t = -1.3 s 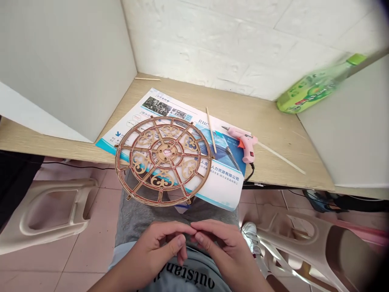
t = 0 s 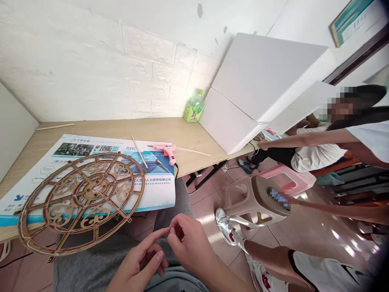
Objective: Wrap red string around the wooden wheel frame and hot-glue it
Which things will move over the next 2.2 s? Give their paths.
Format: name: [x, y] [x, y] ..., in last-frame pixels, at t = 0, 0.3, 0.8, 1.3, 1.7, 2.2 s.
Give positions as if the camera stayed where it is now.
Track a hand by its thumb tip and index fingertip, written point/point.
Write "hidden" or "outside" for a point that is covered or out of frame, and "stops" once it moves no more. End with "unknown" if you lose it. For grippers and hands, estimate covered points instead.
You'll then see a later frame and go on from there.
round wooden wheel frame: [87, 197] [87, 197] [87, 197] [89, 197] [86, 194] [79, 193]
left hand: [164, 250]/[171, 230] [152, 266]/[149, 259] [144, 278]/[139, 281] [95, 237]/[102, 258] [57, 230]/[59, 260] [56, 233]/[63, 257]
right hand: [172, 234]/[172, 236] [173, 247]/[175, 257] [143, 273]/[137, 268] [125, 183]/[139, 192] [108, 176]/[103, 181] [109, 170]/[124, 175]

